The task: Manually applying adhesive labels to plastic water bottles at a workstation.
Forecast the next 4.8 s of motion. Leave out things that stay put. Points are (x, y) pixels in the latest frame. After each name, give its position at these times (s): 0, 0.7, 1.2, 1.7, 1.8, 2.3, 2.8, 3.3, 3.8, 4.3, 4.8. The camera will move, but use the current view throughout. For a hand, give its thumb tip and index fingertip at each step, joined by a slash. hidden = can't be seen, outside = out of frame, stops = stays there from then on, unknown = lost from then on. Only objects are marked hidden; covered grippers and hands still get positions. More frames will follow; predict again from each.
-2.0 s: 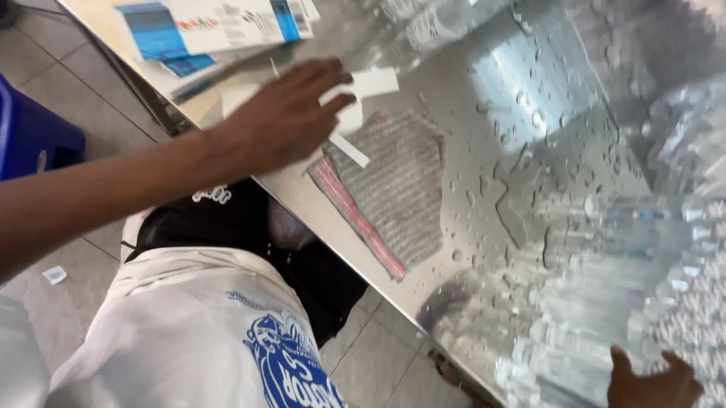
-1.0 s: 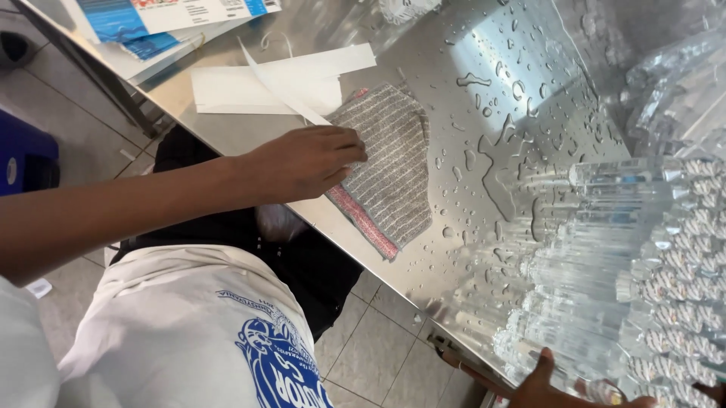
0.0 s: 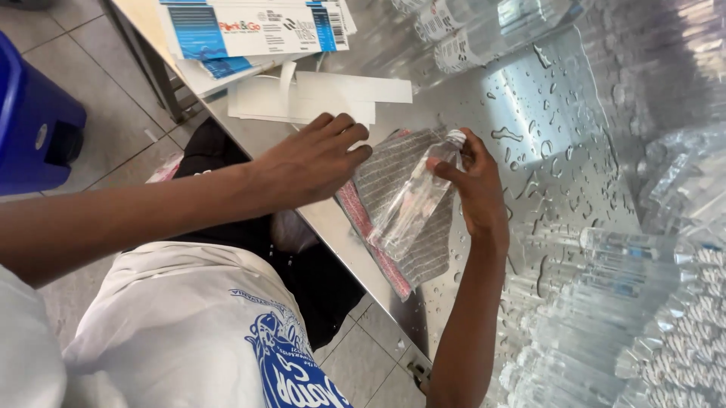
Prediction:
grey striped cloth with pink edge: (399, 206) (399, 208) (399, 201) (410, 206) (410, 203) (410, 200) (409, 206) (403, 225) stops
clear plastic water bottle: (416, 195) (411, 201) (410, 202) (416, 200) (416, 198) (418, 196) (415, 199) (421, 213) stops
blue and white bottle label: (255, 28) (255, 28) (255, 28) (255, 28) (255, 28) (255, 28) (255, 28) (249, 46) (251, 46) (255, 45) (434, 246)
left hand: (349, 166)/(360, 153) (353, 171)/(358, 157) (359, 179)/(355, 162) (391, 200)/(397, 194) (389, 197)/(392, 189) (378, 211)/(377, 209) (356, 177)/(362, 171) (289, 54)/(303, 42) (292, 51)/(291, 57) (302, 33)/(309, 34) (437, 210)/(439, 182)
right hand: (427, 166)/(462, 134) (426, 268)/(441, 268) (409, 265)/(425, 253) (407, 251)/(417, 242) (407, 251)/(417, 241) (410, 250)/(418, 241) (427, 277)/(436, 271) (454, 313)/(455, 315) (438, 304)/(438, 303) (431, 300)/(434, 299) (453, 243)/(496, 227)

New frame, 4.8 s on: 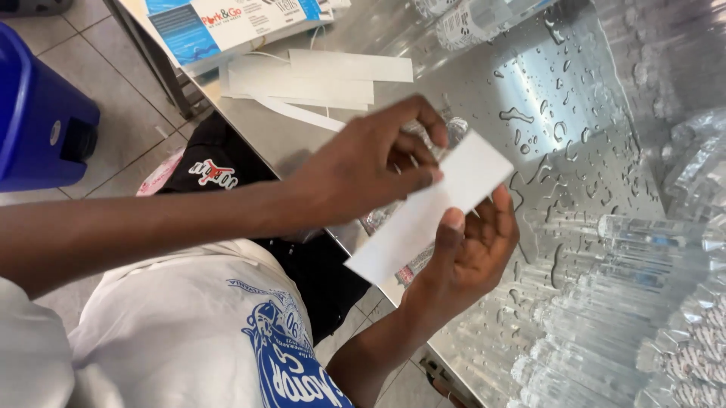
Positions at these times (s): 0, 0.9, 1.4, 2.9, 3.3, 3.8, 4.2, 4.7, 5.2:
blue and white bottle label: (431, 207) (434, 213) (429, 229) (469, 221) (470, 211) (484, 199) (466, 203) (445, 206) (451, 191)
white label backing paper: (431, 207) (430, 218) (426, 234) (456, 219) (460, 218) (435, 147) (440, 196) (425, 199) (422, 166)
left hand: (437, 177)/(439, 149) (444, 192)/(452, 193) (437, 198)/(454, 189) (475, 237)/(502, 201) (463, 205)/(499, 189) (416, 121)/(433, 100) (460, 192)/(486, 171) (472, 190)/(487, 188) (424, 128)/(437, 139)
right hand: (454, 212)/(502, 196) (440, 211)/(464, 197) (478, 221)/(480, 220) (481, 241)/(494, 227) (470, 232)/(477, 218) (505, 238)/(515, 226) (470, 231)/(494, 203) (460, 233)/(482, 207) (460, 224)/(483, 198)

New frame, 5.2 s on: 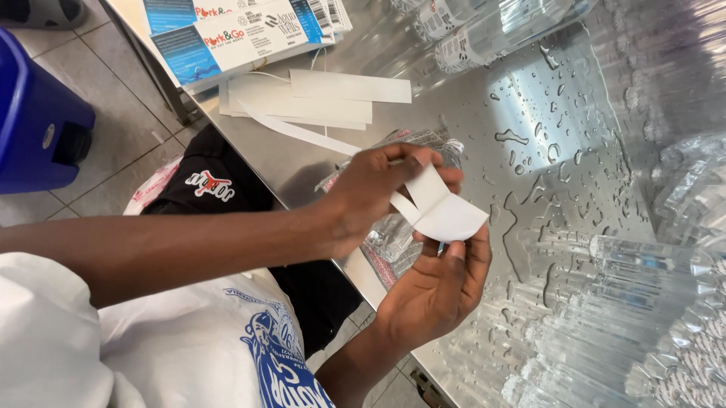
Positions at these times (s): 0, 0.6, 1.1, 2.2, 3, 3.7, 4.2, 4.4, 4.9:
blue and white bottle label: (451, 219) (449, 202) (482, 204) (570, 276) (450, 171) (487, 250) (420, 224) (417, 226) (417, 230)
white label backing paper: (422, 189) (429, 174) (387, 107) (334, 88) stops
left hand: (426, 155)/(438, 165) (448, 195)/(475, 163) (348, 42)/(379, 50) (443, 258)/(477, 223) (435, 175)/(438, 157) (410, 216)/(422, 203) (410, 226)/(401, 215) (405, 227)/(393, 205) (394, 220)/(388, 217)
right hand: (459, 249)/(481, 223) (451, 232)/(471, 208) (514, 270)/(536, 257) (576, 320)/(613, 307) (475, 304)/(466, 292) (493, 281)/(484, 279) (439, 253)/(442, 248) (427, 247)/(436, 239) (421, 251)/(433, 242)

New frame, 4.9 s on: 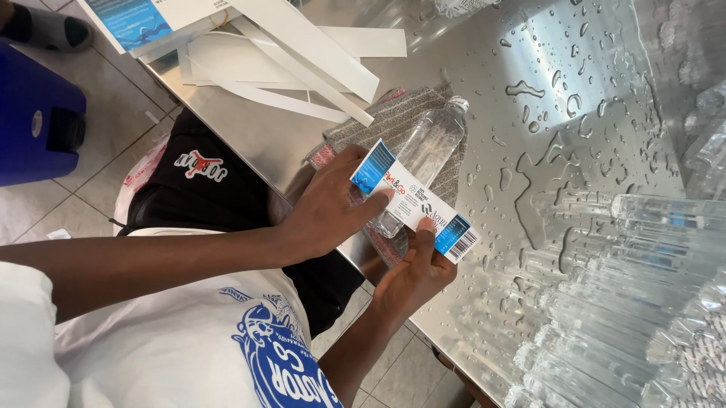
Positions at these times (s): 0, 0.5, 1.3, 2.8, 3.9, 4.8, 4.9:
clear plastic water bottle: (422, 164) (422, 164) (422, 164) (468, 204) (471, 241) (463, 270) (445, 263)
blue and white bottle label: (414, 201) (412, 200) (420, 197) (401, 265) (377, 249) (413, 192) (401, 193)
left hand: (386, 192)/(382, 189) (385, 192)/(380, 195) (390, 203)/(383, 210) (511, 271)/(522, 151) (479, 308)/(531, 198) (408, 193)/(431, 164) (409, 192)/(425, 165)
right hand: (421, 223)/(434, 213) (419, 221)/(436, 209) (406, 216)/(439, 214) (419, 277)/(458, 208) (405, 263)/(463, 216) (391, 252)/(475, 236) (373, 254)/(464, 224)

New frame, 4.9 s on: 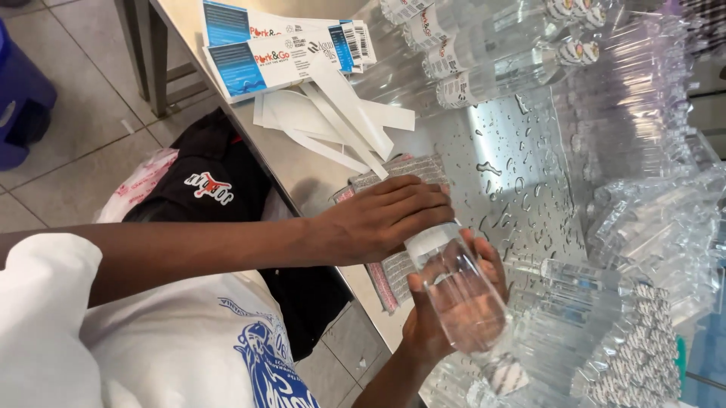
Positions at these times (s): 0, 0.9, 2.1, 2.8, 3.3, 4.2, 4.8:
grey striped cloth with pink edge: (395, 221) (395, 221) (395, 221) (395, 221) (410, 226) (408, 221) (425, 228)
clear plastic water bottle: (459, 292) (415, 280) (492, 42) hidden hidden hidden hidden
clear plastic water bottle: hidden hidden hidden hidden (568, 366) (423, 215) (426, 215)
blue and white bottle label: (429, 236) (420, 219) (425, 48) hidden hidden hidden hidden
left hand: (431, 236)/(452, 217) (422, 205)/(439, 207) (400, 221)/(428, 193) (422, 327)/(462, 324) (377, 251)/(402, 250) (369, 187)/(365, 173) (416, 224)/(418, 219)
right hand: (411, 279)/(486, 262) (393, 271)/(442, 277) (442, 44)/(525, 45) (567, 366)/(626, 396) (558, 350)/(638, 398) (453, 184)/(462, 173) (436, 277)/(435, 274)

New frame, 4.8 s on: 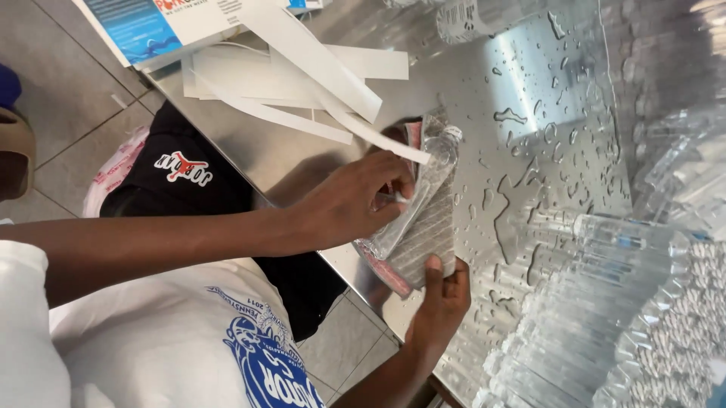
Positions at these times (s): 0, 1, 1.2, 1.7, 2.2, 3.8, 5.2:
grey striped cloth with pink edge: (411, 213) (396, 178) (402, 182) (394, 191) (377, 218) stops
clear plastic water bottle: (416, 193) (412, 168) (419, 176) (406, 188) (408, 196) stops
blue and white bottle label: (193, 16) (193, 16) (193, 16) (193, 16) (193, 16) (275, 14) (410, 264)
left hand: (401, 206)/(403, 201) (402, 212)/(427, 170) (403, 220)/(431, 192) (385, 215)/(405, 183) (331, 150)/(364, 128) (316, 36)/(329, 20) (431, 228)/(440, 223)
right hand: (434, 260)/(434, 255) (404, 229)/(403, 216) (399, 229)/(402, 225) (425, 227)/(427, 205) (452, 280)/(449, 264) (447, 288)/(454, 282) (440, 241)/(437, 233)

